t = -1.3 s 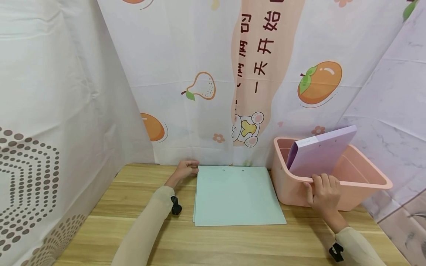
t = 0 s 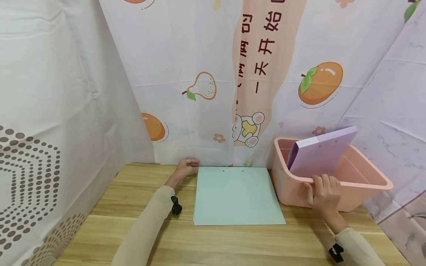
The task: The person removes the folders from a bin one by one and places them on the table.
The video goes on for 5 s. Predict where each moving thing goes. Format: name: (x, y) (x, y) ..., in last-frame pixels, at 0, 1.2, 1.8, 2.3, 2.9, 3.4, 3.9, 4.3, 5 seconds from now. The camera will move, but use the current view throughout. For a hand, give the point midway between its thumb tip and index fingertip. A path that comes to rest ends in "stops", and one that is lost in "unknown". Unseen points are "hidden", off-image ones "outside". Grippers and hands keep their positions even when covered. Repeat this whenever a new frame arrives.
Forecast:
left hand: (197, 166) (216, 158) (247, 151) (278, 142) (298, 134) (299, 140) (300, 145) (302, 146) (304, 147)

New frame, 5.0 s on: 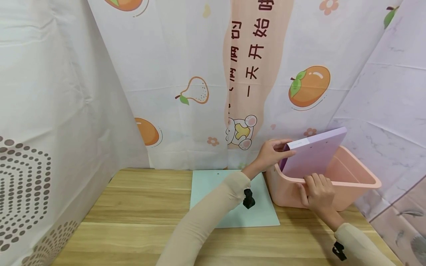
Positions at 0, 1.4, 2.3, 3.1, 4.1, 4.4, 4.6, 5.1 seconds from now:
purple folder: (311, 156) (310, 156) (309, 155) (311, 155) (311, 151) (313, 146) (315, 140) (318, 129)
left hand: (295, 148) (290, 149) (290, 145) (291, 145) (290, 138) (289, 131) (286, 125) (280, 114)

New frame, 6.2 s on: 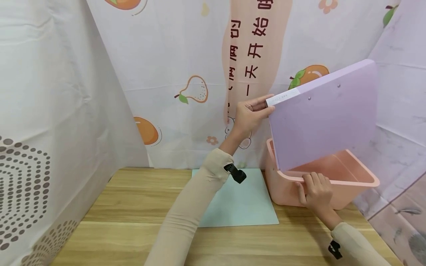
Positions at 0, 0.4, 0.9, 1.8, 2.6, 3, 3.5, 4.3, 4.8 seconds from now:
purple folder: (324, 119) (307, 128) (295, 130) (289, 130) (299, 130) (296, 130) (278, 130) (235, 131) (215, 133)
left hand: (274, 101) (268, 97) (255, 97) (251, 99) (251, 100) (251, 99) (232, 97) (180, 103) (162, 108)

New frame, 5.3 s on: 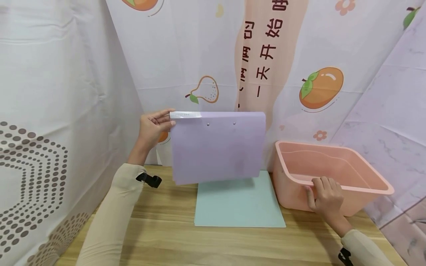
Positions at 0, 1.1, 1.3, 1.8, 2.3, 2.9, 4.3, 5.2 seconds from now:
purple folder: (218, 147) (203, 165) (200, 165) (196, 168) (187, 169) (174, 171) (159, 178) (151, 186)
left hand: (172, 116) (165, 130) (162, 131) (157, 133) (148, 133) (135, 135) (120, 141) (115, 146)

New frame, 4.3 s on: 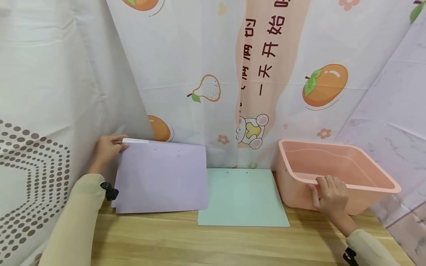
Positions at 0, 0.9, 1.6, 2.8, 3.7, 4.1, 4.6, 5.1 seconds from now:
purple folder: (162, 177) (154, 185) (156, 187) (160, 191) (161, 192) stops
left hand: (123, 141) (119, 146) (122, 150) (127, 157) (129, 159) (131, 163) stops

